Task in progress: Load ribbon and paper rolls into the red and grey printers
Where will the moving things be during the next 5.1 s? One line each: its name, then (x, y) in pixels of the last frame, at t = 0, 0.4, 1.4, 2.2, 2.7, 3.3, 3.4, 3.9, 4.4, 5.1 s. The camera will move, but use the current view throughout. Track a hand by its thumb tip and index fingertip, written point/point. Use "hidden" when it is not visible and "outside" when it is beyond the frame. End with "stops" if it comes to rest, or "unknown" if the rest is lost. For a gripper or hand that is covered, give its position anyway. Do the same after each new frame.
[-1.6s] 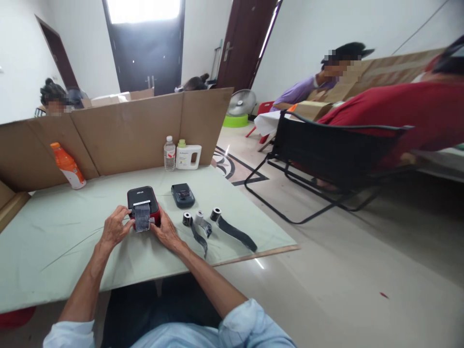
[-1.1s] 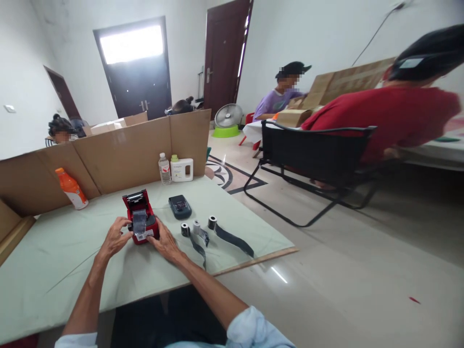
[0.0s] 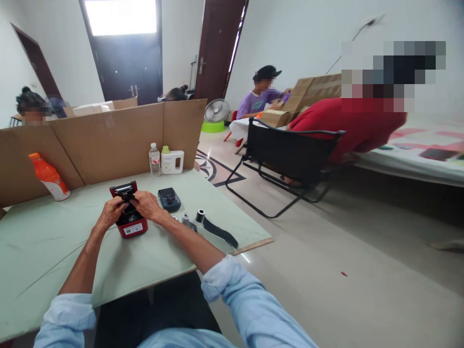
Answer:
white roll with black ribbon tail: (128, 198) (148, 174) (235, 203) (236, 202) (233, 203) (233, 217) (217, 234) (134, 286) (118, 289) (134, 286)
left hand: (126, 204)/(128, 205) (129, 199)/(130, 198) (212, 207)/(220, 206) (202, 211)/(210, 204) (190, 214)/(199, 210) (214, 222)/(207, 209) (206, 236)/(199, 219) (154, 281)/(150, 252) (145, 286)/(138, 260) (141, 279)/(138, 261)
right hand: (131, 200)/(129, 200) (134, 185)/(137, 193) (254, 229)/(251, 227) (215, 211)/(215, 209) (214, 210)/(214, 210) (208, 222)/(209, 218) (201, 237)/(201, 230) (157, 280)/(151, 261) (145, 282)/(136, 267) (145, 282)/(137, 266)

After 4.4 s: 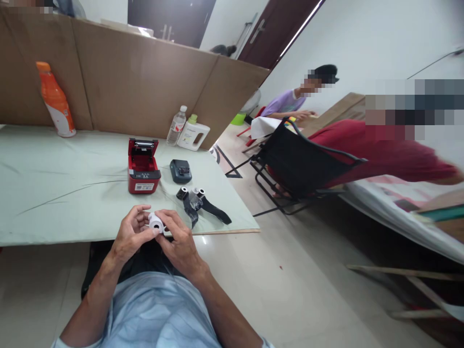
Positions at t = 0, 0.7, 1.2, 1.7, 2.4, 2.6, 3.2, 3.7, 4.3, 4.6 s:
white roll with black ribbon tail: (156, 224) (168, 226) (161, 220) (156, 218) (156, 217) (157, 219) (157, 220) (156, 217) stops
left hand: (159, 230)/(151, 209) (159, 224)/(153, 209) (153, 218)/(143, 209) (146, 216)/(136, 206) (147, 219)/(138, 210) (148, 220)/(139, 210) (149, 220)/(140, 210) (148, 220)/(138, 209) (144, 217)/(134, 206) (143, 217)/(135, 206)
right hand: (156, 228)/(151, 213) (159, 227)/(155, 212) (167, 228)/(165, 217) (172, 228)/(168, 220) (168, 227)/(168, 220) (169, 224)/(165, 224) (172, 224)/(166, 219) (171, 224)/(167, 212) (165, 228)/(166, 208) (161, 231)/(162, 210)

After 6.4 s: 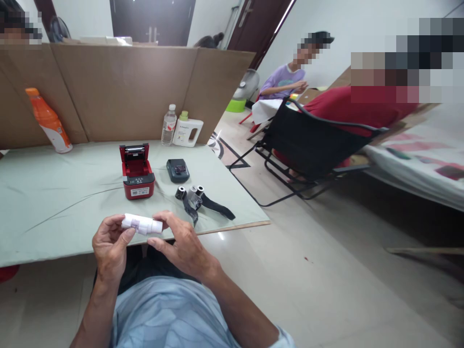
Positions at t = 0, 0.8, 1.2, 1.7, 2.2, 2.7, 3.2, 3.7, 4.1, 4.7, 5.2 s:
white roll with black ribbon tail: (142, 224) (141, 226) (141, 226) (140, 225) (146, 227) (144, 228) (148, 222) (148, 222) (155, 222) (153, 231) (152, 231)
left hand: (134, 228)/(123, 218) (135, 230)/(127, 221) (134, 230)/(126, 221) (130, 224)/(126, 214) (147, 234)/(144, 213) (150, 233)/(144, 216) (151, 224)/(141, 204) (154, 228)/(144, 203) (155, 246)/(153, 204) (158, 255)/(159, 212) (149, 256)/(150, 205)
right hand: (150, 233)/(151, 225) (152, 230)/(153, 231) (149, 231)/(150, 228) (145, 229)/(149, 207) (144, 227)/(148, 227) (142, 231)/(142, 222) (147, 225)/(143, 216) (149, 225)/(142, 218) (149, 226)/(147, 225) (158, 225)/(149, 238) (150, 238)/(148, 236)

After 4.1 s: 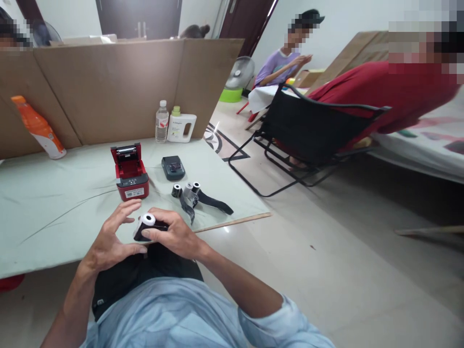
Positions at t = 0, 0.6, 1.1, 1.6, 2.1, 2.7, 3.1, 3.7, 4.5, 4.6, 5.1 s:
white roll with black ribbon tail: (146, 227) (145, 237) (145, 237) (142, 238) (143, 232) (147, 228) (145, 226) (145, 226) (143, 231) (143, 231) (144, 226)
left hand: (149, 251)/(145, 209) (151, 262)/(149, 217) (141, 264)/(141, 210) (145, 243)/(145, 219) (146, 235)/(137, 213) (145, 235)/(143, 206) (147, 229)/(138, 207) (147, 230)/(140, 205) (146, 230)/(140, 208) (146, 230)/(139, 207) (145, 227)/(135, 207)
right hand: (141, 232)/(140, 230) (148, 230)/(143, 243) (141, 245)/(141, 242) (141, 243)/(140, 236) (143, 236)/(137, 227) (145, 231)/(139, 226) (146, 228)/(139, 220) (146, 228)/(141, 222) (142, 232)/(138, 222) (141, 231)/(137, 222) (143, 227)/(138, 219)

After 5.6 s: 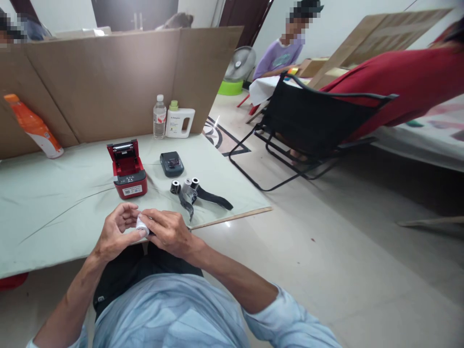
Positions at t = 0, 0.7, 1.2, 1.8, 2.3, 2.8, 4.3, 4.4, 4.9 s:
white roll with black ribbon tail: (143, 227) (146, 226) (233, 158) (211, 173) (206, 177) (210, 177) (205, 179) stops
black ribbon roll: (175, 188) (175, 188) (175, 188) (175, 188) (175, 188) (175, 188) (164, 188) (159, 190) (146, 209)
left hand: (147, 232)/(137, 210) (149, 228)/(144, 205) (153, 220)/(151, 207) (171, 211)/(171, 202) unknown
right hand: (143, 228)/(137, 220) (142, 230)/(140, 219) (221, 165)/(225, 161) (205, 176)/(207, 173) (211, 179)/(215, 169) (213, 184)/(213, 177) (184, 211)/(184, 198) (181, 209)/(175, 196) (152, 224)/(147, 223)

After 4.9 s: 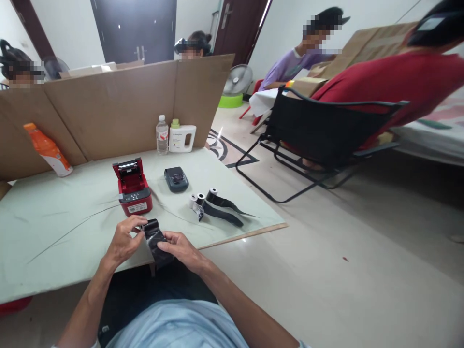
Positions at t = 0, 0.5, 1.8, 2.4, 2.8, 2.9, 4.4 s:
black ribbon roll: (151, 227) (134, 195) (132, 190) (132, 194) (133, 194) (133, 194) (134, 199)
left hand: (143, 230)/(149, 225) (125, 198)/(130, 192) (122, 191)/(131, 189) (123, 193)/(131, 193) (118, 185)/(126, 184) (113, 181)/(117, 175) (127, 209)/(124, 190)
right hand: (157, 245)/(152, 242) (147, 217)/(145, 203) (135, 204)/(138, 198) (140, 194)/(136, 196) (136, 192)/(134, 193) (138, 195)/(131, 194) (142, 204)/(138, 187)

